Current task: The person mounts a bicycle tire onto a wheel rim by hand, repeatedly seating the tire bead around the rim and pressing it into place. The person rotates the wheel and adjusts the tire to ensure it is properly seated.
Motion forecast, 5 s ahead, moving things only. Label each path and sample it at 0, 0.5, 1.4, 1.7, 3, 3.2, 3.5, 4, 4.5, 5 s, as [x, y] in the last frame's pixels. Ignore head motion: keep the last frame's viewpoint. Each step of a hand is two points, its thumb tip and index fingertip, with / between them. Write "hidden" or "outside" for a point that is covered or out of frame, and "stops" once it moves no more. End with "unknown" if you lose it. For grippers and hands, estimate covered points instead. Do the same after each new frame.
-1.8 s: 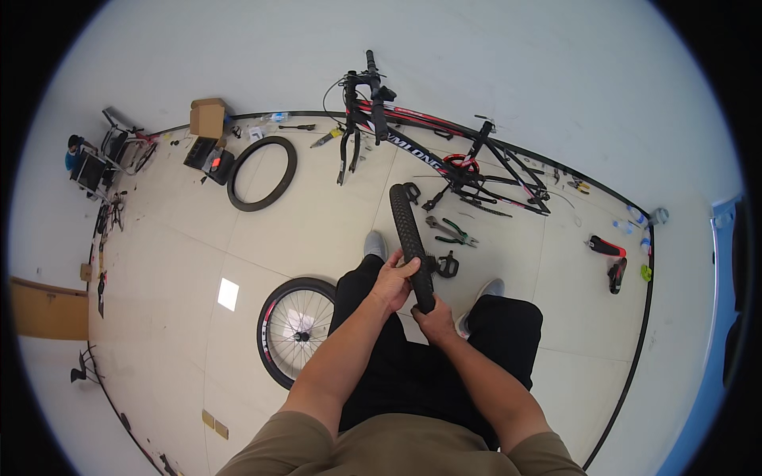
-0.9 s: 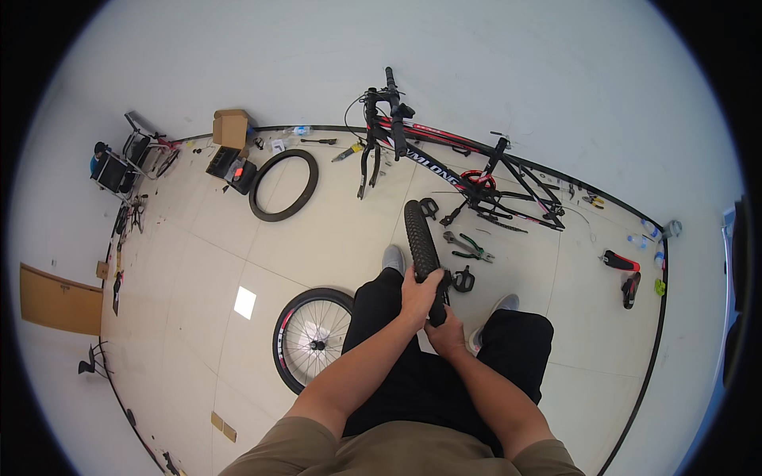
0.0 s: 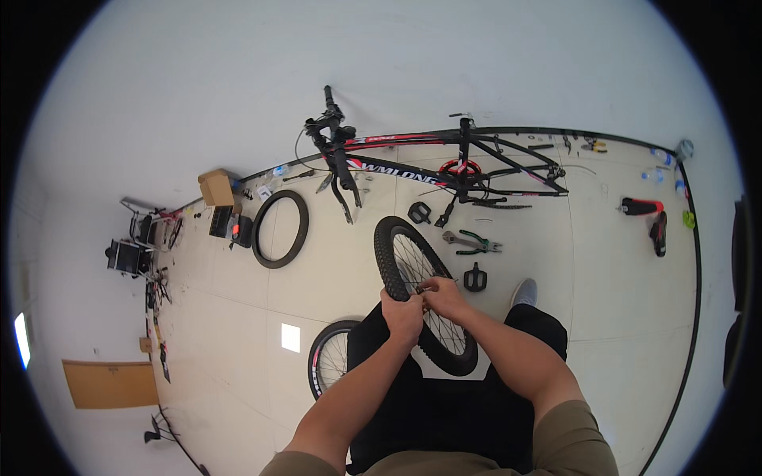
left hand: [413, 294]/[399, 289] [405, 303]/[391, 297] [398, 291]/[393, 285] [400, 289]/[394, 285] [412, 301]/[405, 290] [414, 299]/[408, 288] [414, 299]/[410, 290] [421, 296]/[413, 285] [419, 295]/[415, 287] [418, 292]/[420, 289]
right hand: [423, 292]/[418, 286] [399, 298]/[393, 299] [387, 292]/[385, 294] [390, 291]/[387, 292] [399, 272]/[390, 287] [399, 272]/[392, 292] [398, 273]/[394, 292] [403, 268]/[398, 289] [400, 269]/[396, 291] [397, 272]/[398, 288]

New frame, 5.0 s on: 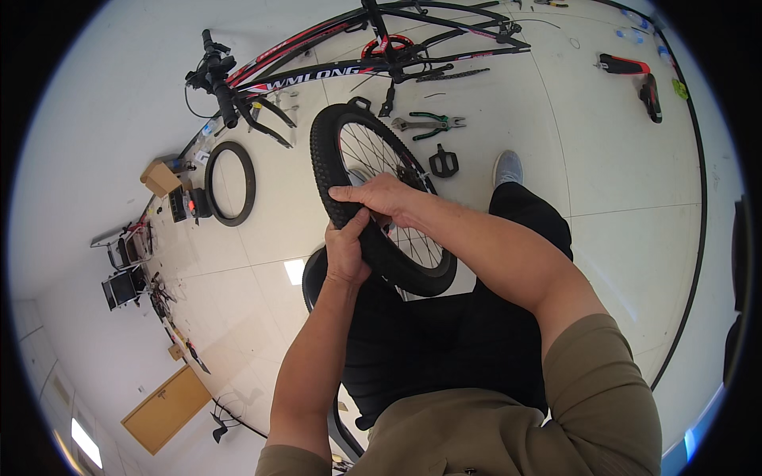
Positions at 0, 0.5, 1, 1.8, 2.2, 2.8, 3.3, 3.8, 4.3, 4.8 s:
bicycle wheel with black knobby tire and sprockets: [385, 198] [385, 197] [384, 197] [384, 190] [379, 192] [383, 192] [389, 181] [373, 189] [371, 201] [394, 187]
left hand: [366, 209]/[369, 203] [363, 207]/[358, 200] [363, 208]/[359, 200] [347, 186]/[342, 182] [326, 189]/[329, 192] [320, 190]/[328, 194] [316, 177]/[329, 178] [327, 183]/[332, 188] [333, 195]/[334, 204] [396, 200]/[353, 164]
right hand: [331, 194]/[347, 208] [331, 189]/[337, 209] [331, 189]/[337, 211] [331, 185]/[329, 192] [329, 227]/[336, 199] [343, 236]/[343, 205] [354, 208]/[356, 187] [380, 218]/[372, 197] [393, 217]/[387, 204] [479, 169]/[464, 142]

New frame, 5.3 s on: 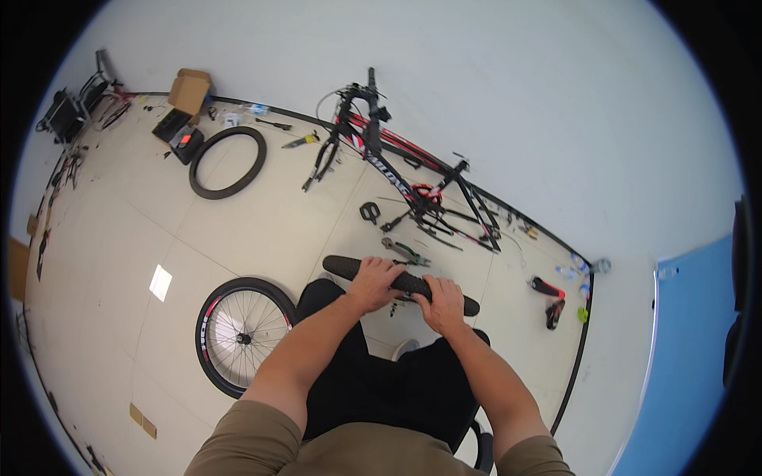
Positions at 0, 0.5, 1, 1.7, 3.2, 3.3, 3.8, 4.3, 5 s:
left hand: [401, 294]/[404, 267] [403, 299]/[412, 272] [400, 288]/[403, 265] [397, 280]/[393, 268] [398, 264]/[388, 262] [392, 259]/[383, 256] [398, 265]/[390, 248] [384, 268]/[390, 244] [394, 277]/[403, 256]
right hand: [416, 296]/[425, 277] [416, 302]/[428, 283] [413, 288]/[421, 280] [407, 281]/[417, 285] [430, 282]/[434, 267] [436, 281]/[442, 265] [436, 280]/[441, 269] [468, 299]/[472, 289] [436, 290]/[442, 274]

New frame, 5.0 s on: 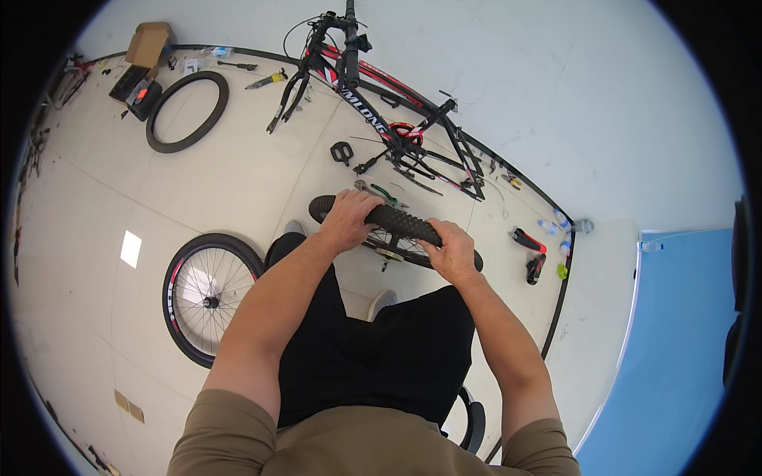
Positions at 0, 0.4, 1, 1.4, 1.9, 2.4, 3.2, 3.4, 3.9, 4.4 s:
bicycle wheel with black knobby tire and sprockets: [394, 233] [391, 232] [391, 238] [387, 236] [388, 237] [387, 232] [382, 232] [384, 233] [385, 232] [377, 229]
left hand: [372, 226]/[382, 203] [382, 227]/[384, 199] [391, 228]/[388, 208] [387, 220]/[380, 210] [388, 221]/[383, 206] [407, 254]/[402, 240] [409, 247]/[410, 240] [410, 247]/[410, 240] [418, 241]/[418, 236] [414, 238]/[418, 232]
right hand: [420, 242]/[427, 224] [429, 248]/[441, 220] [422, 235]/[430, 224] [417, 222]/[424, 223] [419, 221]/[423, 222] [417, 218]/[421, 219] [412, 220]/[418, 224] [413, 220]/[420, 226] [425, 220]/[430, 225] [421, 216]/[427, 218]

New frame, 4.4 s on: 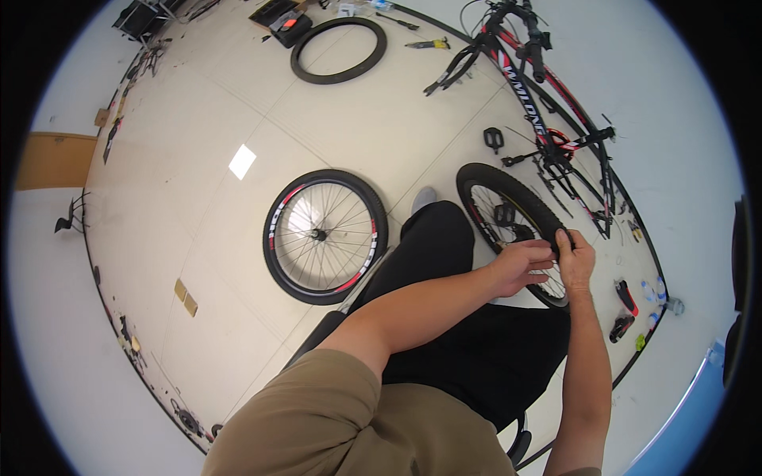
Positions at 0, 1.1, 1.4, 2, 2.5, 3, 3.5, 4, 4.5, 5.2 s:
bicycle wheel with black knobby tire and sprockets: [514, 226] [521, 228] [523, 233] [538, 254] [547, 262] [543, 262] [553, 267] [544, 273] [534, 266] [532, 270]
left hand: [547, 249]/[549, 244] [543, 255]/[546, 248] [537, 262]/[539, 249] [516, 226]/[529, 199] [530, 253]/[537, 226] [536, 250]/[529, 232] [519, 278]/[503, 257] [506, 296]/[502, 275] [515, 296]/[508, 282] [507, 294]/[509, 280]
right hand: [558, 231]/[561, 234] [547, 237]/[558, 233] [543, 246]/[560, 233] [574, 289]/[586, 275] [558, 269]/[572, 256] [558, 262]/[567, 258] [536, 271]/[546, 259] [531, 256]/[534, 257] [522, 256]/[524, 248] [531, 282]/[543, 260]

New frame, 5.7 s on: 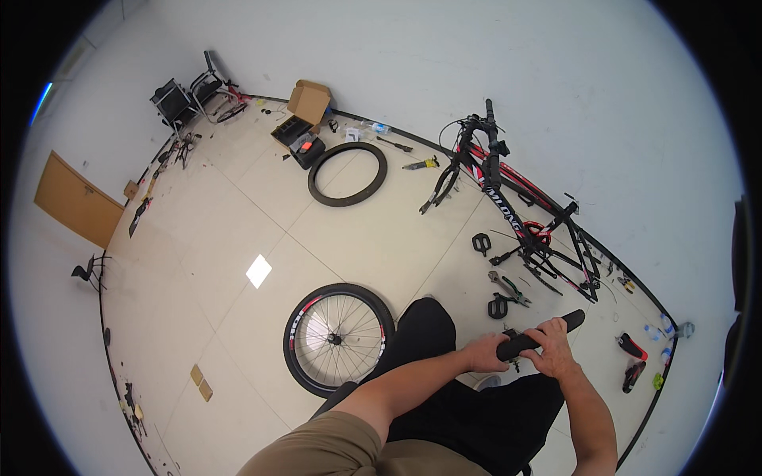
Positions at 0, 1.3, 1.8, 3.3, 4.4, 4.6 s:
bicycle wheel with black knobby tire and sprockets: [522, 345] [519, 339] [519, 337] [525, 340] [526, 318] [530, 316]
left hand: [504, 366]/[507, 343] [515, 333]/[501, 318] [514, 327]/[502, 320] [526, 329]/[515, 321] [492, 306]/[499, 288] [496, 304]/[506, 285]
right hand: [523, 355]/[528, 334] [547, 320]/[538, 318] [541, 312]/[533, 310] [550, 307]/[545, 304] [562, 325]/[557, 321] [556, 319]/[577, 313]

